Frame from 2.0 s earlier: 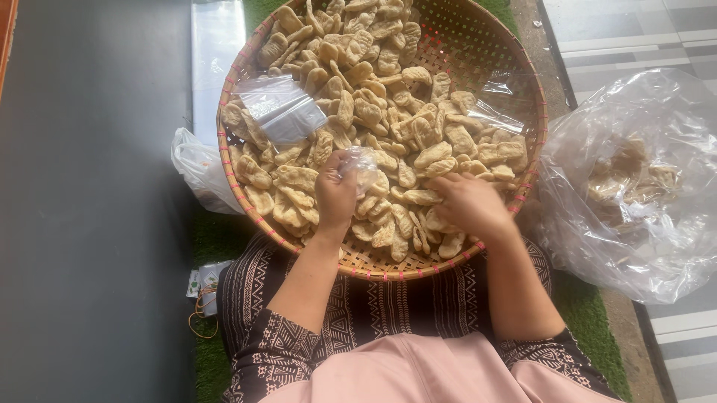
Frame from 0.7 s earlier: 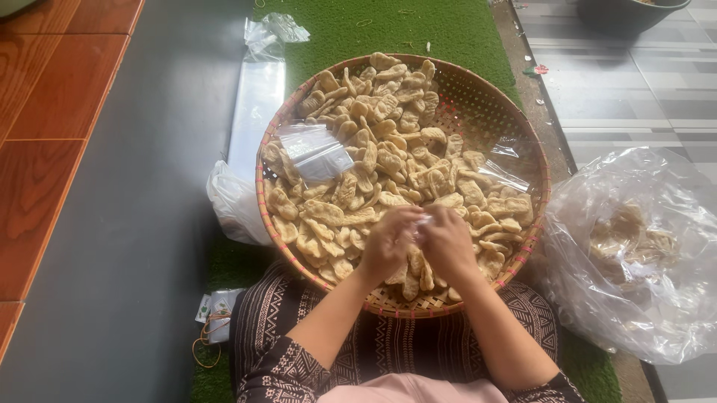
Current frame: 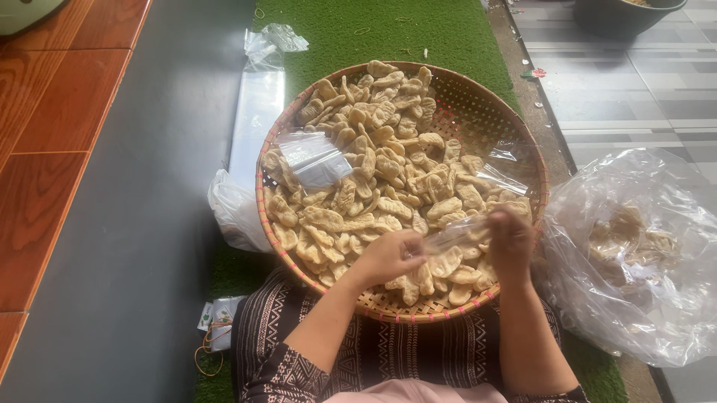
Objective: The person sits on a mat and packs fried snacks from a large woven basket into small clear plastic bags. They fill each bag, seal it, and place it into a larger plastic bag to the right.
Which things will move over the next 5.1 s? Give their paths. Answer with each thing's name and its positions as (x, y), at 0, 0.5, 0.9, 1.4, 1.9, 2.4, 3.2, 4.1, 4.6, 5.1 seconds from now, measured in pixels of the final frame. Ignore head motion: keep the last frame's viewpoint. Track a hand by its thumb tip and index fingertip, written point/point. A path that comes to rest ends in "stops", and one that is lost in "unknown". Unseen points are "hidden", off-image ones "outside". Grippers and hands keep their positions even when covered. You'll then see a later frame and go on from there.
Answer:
small clear plastic bag: (454, 236) (449, 245) (469, 240) (375, 206) (416, 239) (421, 236) (415, 227) (416, 228) (403, 233) (507, 194)
fried snack piece: (444, 260) (443, 262) (430, 231) (370, 192) hidden hidden hidden hidden hidden hidden
left hand: (422, 261)/(412, 261) (438, 269)/(429, 247) (440, 236)/(468, 252) (381, 196)/(392, 209) (411, 248)/(423, 246) (420, 247)/(425, 235) (415, 232)/(408, 209) (416, 227)/(415, 226) (403, 222)/(403, 227) (387, 204)/(386, 202)
right hand: (494, 211)/(484, 223) (467, 222)/(453, 230) (452, 233)/(449, 227) (397, 270)/(382, 258) (418, 242)/(418, 241) (421, 227)/(420, 226) (423, 223)/(417, 217) (421, 230)/(416, 216) (404, 240)/(408, 229) (496, 205)/(500, 204)

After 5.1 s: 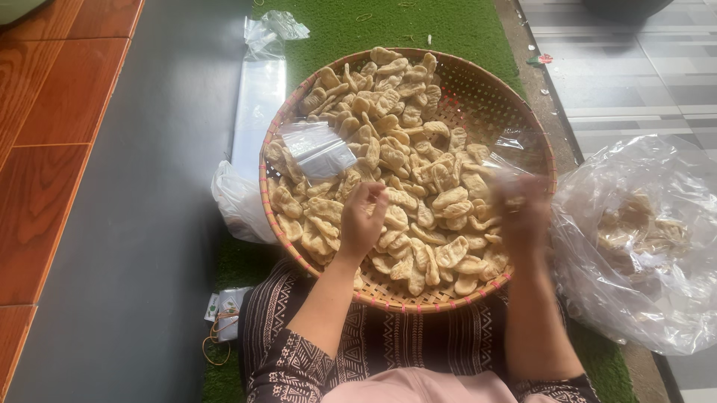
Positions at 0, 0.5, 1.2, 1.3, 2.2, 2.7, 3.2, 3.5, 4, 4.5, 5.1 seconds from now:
small clear plastic bag: (507, 152) (507, 152) (454, 165) (434, 177) (429, 196) (409, 195) (410, 200) (414, 200) (423, 213) (426, 210) (367, 181)
left hand: (387, 193)/(386, 191) (385, 194)/(384, 189) (403, 203)/(401, 194) (411, 208)/(411, 199) (390, 197)/(399, 203) (409, 217)/(411, 216) (409, 218)/(410, 218) (421, 229)/(409, 230) (418, 235)/(413, 219) (415, 223)/(413, 207) (357, 187)/(361, 168)
right hand: (499, 190)/(502, 189) (526, 179)/(536, 157) (465, 186)/(460, 173) (446, 194)/(443, 177) (413, 216)/(406, 205) (405, 228)/(416, 232) (422, 209)/(427, 217) (414, 220)/(419, 227) (430, 212)/(433, 207) (431, 213)/(437, 187) (405, 222)/(405, 197)

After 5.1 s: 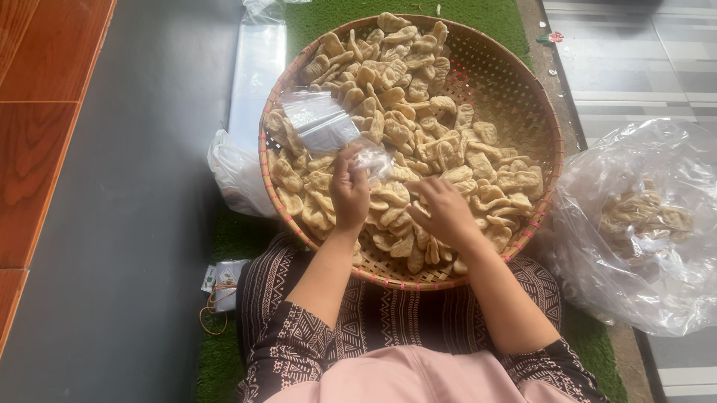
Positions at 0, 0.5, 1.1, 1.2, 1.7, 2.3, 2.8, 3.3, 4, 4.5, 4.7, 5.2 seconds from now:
small clear plastic bag: (372, 162) (370, 161) (382, 168) (392, 170) (413, 212) (438, 195) (445, 185) (483, 186) (372, 171) (422, 210) (418, 212) (424, 209)
fried snack piece: (406, 179) (395, 180) (397, 180) (400, 183) (417, 191) (435, 200) (439, 195) (455, 191) (366, 155) hidden hidden hidden
left hand: (359, 169)/(364, 150) (361, 166)/(372, 152) (386, 174)/(396, 164) (392, 180)/(405, 167) (414, 202)/(427, 195) (424, 226)/(422, 212) (427, 215)/(419, 222) (436, 218)/(427, 205) (374, 167)/(387, 175) (411, 209)/(420, 208) (408, 214)/(414, 205) (426, 212)/(427, 185)
right hand: (406, 207)/(407, 182) (406, 204)/(402, 192) (410, 206)/(400, 195) (410, 206)/(403, 195) (401, 219)/(408, 201) (447, 184)/(437, 183) (433, 192)/(427, 184) (489, 180)/(500, 172) (390, 231)/(387, 227) (429, 205)/(426, 202) (426, 202)/(428, 198) (424, 195)/(416, 194)

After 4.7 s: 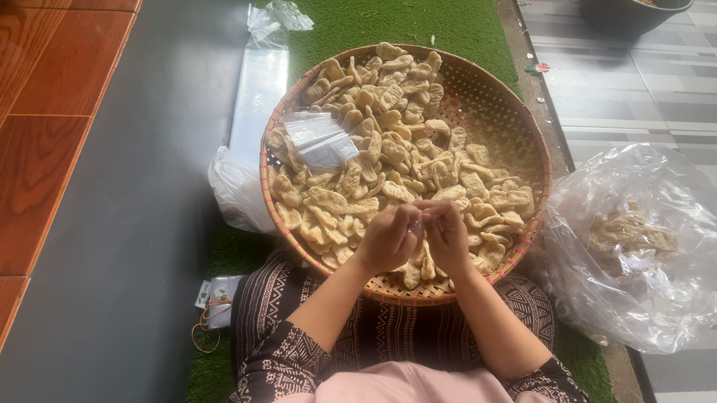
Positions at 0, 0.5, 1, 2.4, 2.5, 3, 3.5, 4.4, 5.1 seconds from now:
small clear plastic bag: (418, 226) (423, 223) (411, 212) (414, 212) (413, 212) (399, 218) (584, 195) hidden hidden
left hand: (408, 228)/(415, 218) (425, 226)/(427, 199) (409, 216)/(409, 188) (412, 216)/(411, 208) (411, 214)/(406, 210) (396, 209)/(392, 215) (343, 182)/(331, 157) (332, 187)/(331, 173) (325, 180)/(326, 168)
right hand: (426, 216)/(428, 213) (423, 210)/(415, 209) (414, 218)/(410, 200) (418, 219)/(415, 202) (414, 223)/(412, 202) (400, 228)/(405, 218) (593, 200)/(591, 199) (471, 202)/(499, 170) (476, 197)/(512, 167)

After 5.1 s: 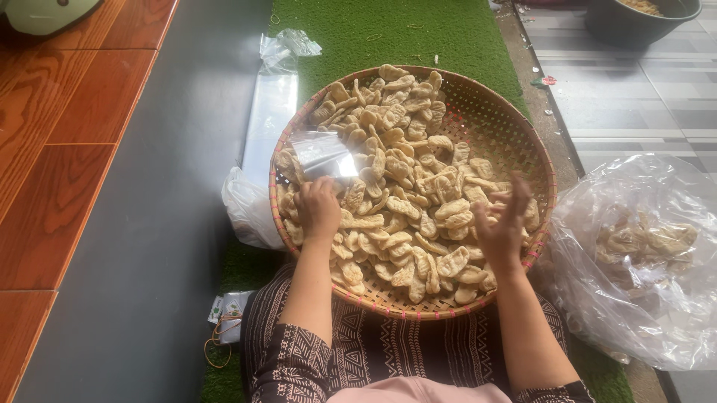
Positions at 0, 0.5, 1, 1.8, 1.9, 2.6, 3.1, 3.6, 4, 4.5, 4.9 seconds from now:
small clear plastic bag: (325, 160) (332, 164) (332, 172) (412, 240) (412, 253) (410, 223) (431, 229) (420, 227) (386, 210) (374, 204) (377, 202)
small clear plastic bag: hidden hidden hidden hidden hidden hidden hidden hidden (430, 215) (487, 176) (511, 178)
left hand: (330, 191)/(332, 179) (325, 186)/(327, 184) (343, 186)/(345, 186) (404, 245)/(417, 248) (408, 259)/(426, 262) (392, 209)/(389, 223) (436, 243)/(428, 247) (414, 228)/(411, 199) (379, 203)/(382, 185) (362, 197)/(373, 188) (366, 197)/(375, 187)
right hand: (477, 202)/(510, 171) outside (459, 227)/(468, 205) (408, 262)/(415, 210) (404, 271)/(398, 240) (443, 229)/(442, 226) (442, 233)/(441, 231) (432, 246)/(433, 230) (437, 230)/(444, 201) (500, 191)/(499, 181) (497, 191)/(510, 166)

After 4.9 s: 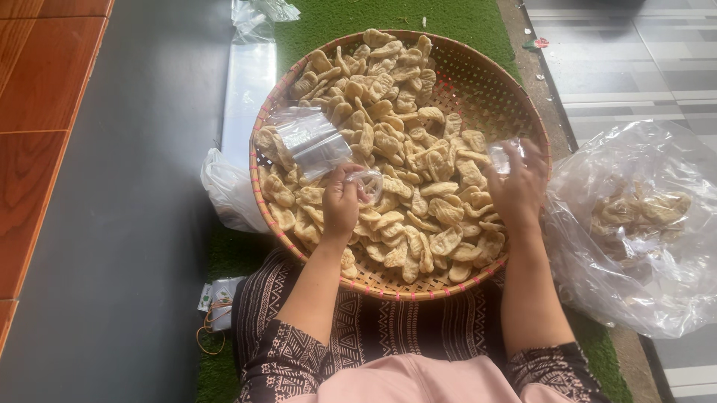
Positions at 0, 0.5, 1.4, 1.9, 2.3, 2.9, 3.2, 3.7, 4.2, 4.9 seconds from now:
small clear plastic bag: (365, 186) (361, 178) (367, 180) (395, 200) (418, 214) (431, 198) (446, 208) (435, 233) (368, 195) (405, 217)
fried snack piece: hidden (415, 153) (390, 191) (398, 207) (404, 221) (415, 243) (434, 245) (400, 213) (366, 181) hidden
left hand: (353, 180)/(362, 170) (348, 179)/(356, 167) (359, 184)/(369, 167) (386, 198)/(399, 186) (405, 223)/(407, 189) (419, 239)/(416, 239) (427, 242)/(416, 236) (410, 205)/(439, 210) (369, 188)/(376, 178) (402, 220)/(401, 199)
right hand: (490, 170)/(504, 144) (405, 164)/(406, 134) (404, 203)/(408, 190) (392, 239)/(392, 211) (416, 226)/(407, 216) (452, 203)/(452, 176) (439, 203)/(433, 202) (408, 231)/(405, 224) (385, 254)/(376, 246) (409, 211)/(401, 207)

